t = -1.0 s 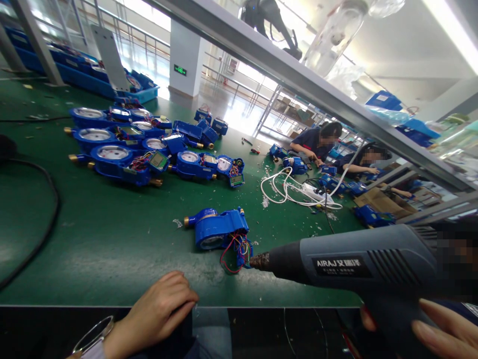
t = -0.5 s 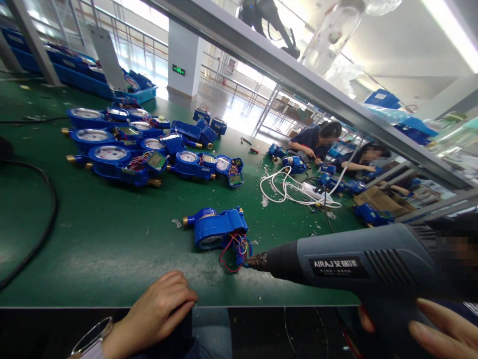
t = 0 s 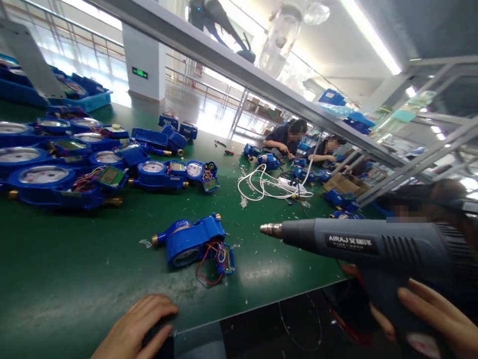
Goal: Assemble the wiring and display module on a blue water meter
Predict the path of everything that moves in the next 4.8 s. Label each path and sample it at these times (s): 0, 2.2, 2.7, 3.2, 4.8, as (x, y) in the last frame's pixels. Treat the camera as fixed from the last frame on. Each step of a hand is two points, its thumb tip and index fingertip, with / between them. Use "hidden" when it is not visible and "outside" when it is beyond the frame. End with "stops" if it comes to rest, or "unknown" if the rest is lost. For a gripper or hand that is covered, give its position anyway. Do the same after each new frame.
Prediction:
thin screwdriver: hidden (261, 257) (285, 266) (237, 277) (222, 318)
wired LCD display module: (226, 260) hidden hidden hidden (203, 293)

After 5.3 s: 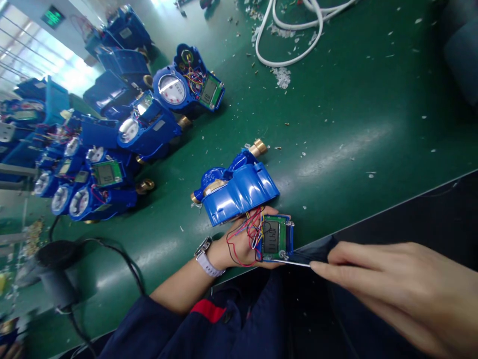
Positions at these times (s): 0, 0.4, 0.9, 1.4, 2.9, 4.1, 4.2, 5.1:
thin screwdriver: (314, 266) (316, 273) (319, 283) (311, 278) hidden (329, 267) (329, 266) (306, 276)
wired LCD display module: (275, 238) (276, 242) (277, 242) (280, 243) (276, 228) (282, 229) (282, 228) (283, 223)
left hand: (282, 270)/(280, 215) (284, 275)/(281, 217) (285, 273)/(284, 219) (286, 277)/(285, 220) (288, 251)/(274, 207) (296, 253)/(285, 209) (297, 252)/(284, 209) (297, 237)/(278, 203)

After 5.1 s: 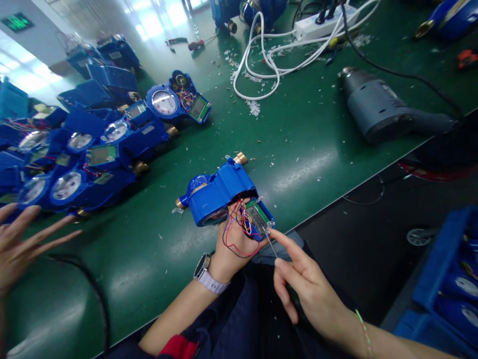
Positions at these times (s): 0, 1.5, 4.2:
wired LCD display module: (258, 219) (255, 237) (252, 243)
left hand: (271, 232)/(253, 202) (268, 264)/(263, 217) (261, 269)/(262, 225)

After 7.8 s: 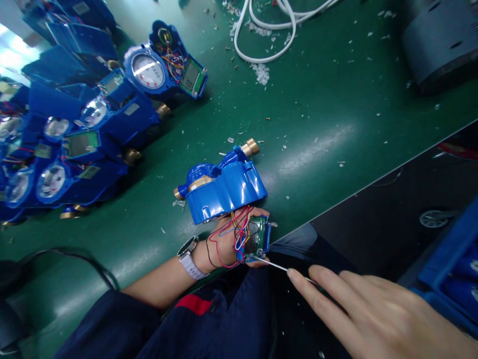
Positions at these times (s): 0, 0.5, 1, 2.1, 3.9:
thin screwdriver: (293, 273) (288, 266) (284, 269) (296, 266) (297, 270)
left hand: (267, 266)/(263, 216) (266, 252)/(265, 216) (268, 268)/(266, 217) (264, 268)/(267, 216) (268, 270)/(272, 219)
right hand: (344, 298)/(294, 276) (316, 283)/(284, 267) (308, 281)/(278, 272) (341, 278)/(297, 271) (354, 297)/(303, 278)

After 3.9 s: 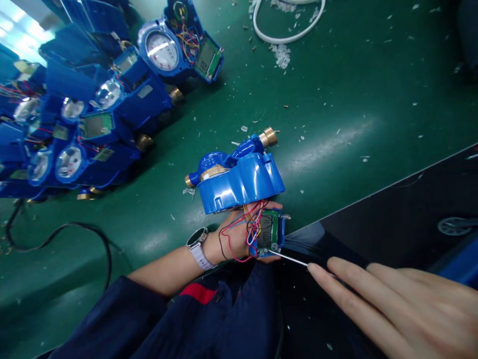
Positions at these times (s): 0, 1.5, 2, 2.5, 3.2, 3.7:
thin screwdriver: (310, 266) (291, 264) hidden hidden hidden hidden
right hand: (372, 300)/(318, 275) (305, 272)/(279, 249) (276, 274)/(246, 248) (276, 267)/(249, 243) (301, 272)/(267, 257) (284, 270)/(251, 246)

